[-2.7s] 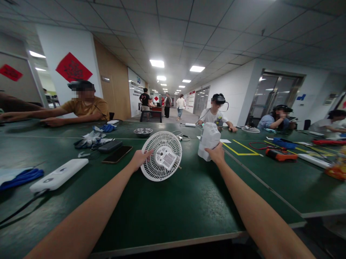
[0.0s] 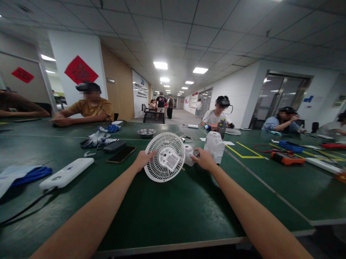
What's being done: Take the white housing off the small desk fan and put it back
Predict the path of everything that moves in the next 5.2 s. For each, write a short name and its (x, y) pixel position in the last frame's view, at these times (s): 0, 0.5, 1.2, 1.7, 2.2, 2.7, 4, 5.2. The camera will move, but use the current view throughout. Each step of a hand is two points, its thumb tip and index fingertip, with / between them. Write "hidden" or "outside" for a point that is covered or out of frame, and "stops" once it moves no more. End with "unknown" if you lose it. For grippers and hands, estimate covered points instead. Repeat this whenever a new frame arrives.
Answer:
white desk fan grille with motor: (164, 157) (165, 157) (165, 157) (165, 157) (165, 157) (165, 157) (170, 157) (168, 168)
small white vented motor housing: (189, 155) (190, 155) (190, 155) (190, 155) (191, 151) (191, 153) (189, 148) (194, 149)
left hand: (158, 151)/(157, 154) (158, 151)/(157, 154) (157, 151)/(157, 154) (158, 151)/(157, 154) (158, 151)/(157, 155) (158, 151)/(156, 154) (148, 143)/(155, 154) (158, 152)/(157, 159)
right hand: (192, 156)/(196, 150) (210, 149)/(224, 141) (212, 150)/(225, 144) (193, 153)/(197, 143) (192, 159)/(196, 145) (191, 150)/(192, 148) (183, 155)/(188, 143) (196, 151)/(200, 146)

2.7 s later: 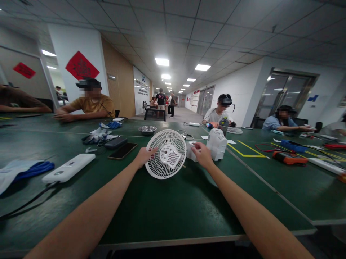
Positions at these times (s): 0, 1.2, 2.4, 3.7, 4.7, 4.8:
white desk fan grille with motor: (166, 154) (171, 154) (169, 166) (169, 166) (172, 171) (172, 171)
small white vented motor housing: (192, 150) (190, 146) (195, 147) (199, 143) (180, 153) (180, 154)
left hand: (159, 148)/(157, 152) (149, 140)/(156, 151) (159, 150)/(157, 156) (159, 149)/(158, 156) (161, 153)/(158, 157) (161, 153)/(160, 153)
right hand: (192, 148)/(193, 145) (184, 152)/(189, 140) (197, 149)/(201, 144) (208, 143)/(199, 144) (184, 163)/(186, 144) (184, 164)/(186, 143)

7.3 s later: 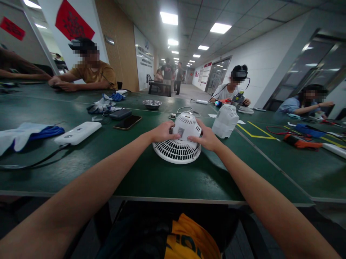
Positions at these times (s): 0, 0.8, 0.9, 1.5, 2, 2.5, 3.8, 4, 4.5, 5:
white desk fan grille with motor: (176, 148) (176, 148) (176, 148) (176, 148) (176, 148) (176, 148) (184, 138) stops
left hand: (180, 137)/(180, 127) (180, 139)/(183, 128) (180, 140)/(183, 127) (179, 139)/(181, 113) (184, 141)/(184, 114) (181, 145)/(185, 115) (173, 125)/(173, 121) (170, 125)/(171, 125) stops
right hand: (190, 138)/(192, 117) (189, 139)/(191, 119) (189, 139)/(191, 118) (191, 135)/(194, 115) (193, 139)/(193, 116) (193, 140)/(193, 118) (199, 129)/(198, 114) (203, 127)/(200, 117) (196, 133)/(200, 117) (196, 133)/(200, 116)

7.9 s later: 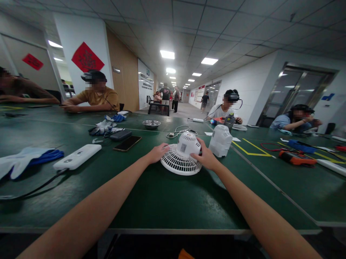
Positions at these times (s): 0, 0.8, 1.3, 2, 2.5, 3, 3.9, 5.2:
white desk fan grille with motor: (181, 160) (181, 160) (180, 160) (180, 161) (180, 148) (181, 152) (172, 149) (173, 149)
small white vented motor housing: (189, 145) (189, 145) (189, 145) (189, 146) hidden hidden (205, 150) (225, 131)
large white angular plastic casing: (221, 141) (221, 141) (221, 141) (221, 141) (221, 141) (221, 141) (224, 140) (232, 146)
left hand: (170, 147)/(169, 145) (170, 147)/(170, 145) (170, 147)/(170, 145) (168, 144)/(169, 146) (167, 139)/(169, 142) (170, 141)/(168, 144) (165, 144)/(163, 146) (166, 144)/(164, 146)
right hand: (193, 154)/(196, 138) (193, 154)/(196, 139) (192, 154)/(196, 139) (191, 158)/(196, 138) (196, 146)/(187, 150) unknown

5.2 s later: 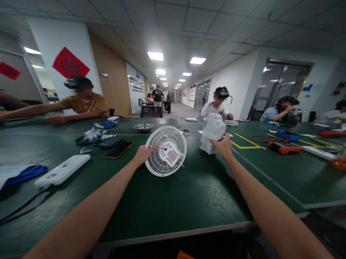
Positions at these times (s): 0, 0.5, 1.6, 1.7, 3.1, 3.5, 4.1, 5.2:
white desk fan grille with motor: (165, 151) (166, 151) (166, 151) (166, 151) (166, 151) (165, 151) (169, 154) (168, 162)
small white vented motor housing: (216, 127) (218, 129) (223, 126) (224, 124) (192, 145) stops
left hand: (158, 146)/(157, 149) (158, 146)/(157, 149) (158, 146)/(157, 148) (158, 146)/(157, 148) (157, 146)/(157, 149) (158, 146)/(156, 149) (147, 138)/(156, 148) (157, 147)/(156, 153)
right hand: (210, 140)/(221, 134) (215, 137)/(228, 131) (219, 134)/(234, 127) (219, 134)/(234, 125) (189, 143)/(185, 149) (180, 150)/(172, 155) (182, 151)/(185, 141) (192, 154)/(196, 140)

